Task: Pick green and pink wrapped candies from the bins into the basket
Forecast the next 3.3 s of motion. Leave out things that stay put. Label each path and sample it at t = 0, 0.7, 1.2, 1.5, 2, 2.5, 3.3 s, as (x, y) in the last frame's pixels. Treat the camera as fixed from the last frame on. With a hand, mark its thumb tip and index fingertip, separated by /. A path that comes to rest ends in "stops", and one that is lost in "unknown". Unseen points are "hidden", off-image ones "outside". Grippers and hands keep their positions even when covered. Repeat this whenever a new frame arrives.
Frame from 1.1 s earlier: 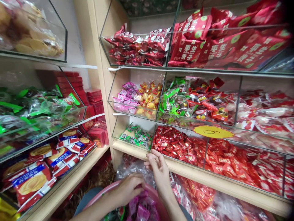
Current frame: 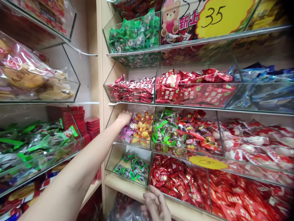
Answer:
bunch of pink wrapped candies: hidden hidden (129, 114) (129, 126) (137, 220) (121, 213) (120, 214)
left hand: (130, 118)/(132, 116) (125, 113)/(128, 111) (126, 116)/(131, 111) (124, 131)/(128, 119) outside/(138, 212) (116, 206)/(115, 192) (118, 211)/(118, 203)
right hand: (149, 195)/(150, 188) (145, 198)/(147, 189) (143, 199)/(145, 190) (140, 202)/(138, 194) (138, 208)/(129, 203) (147, 196)/(136, 191) outside/(125, 208)

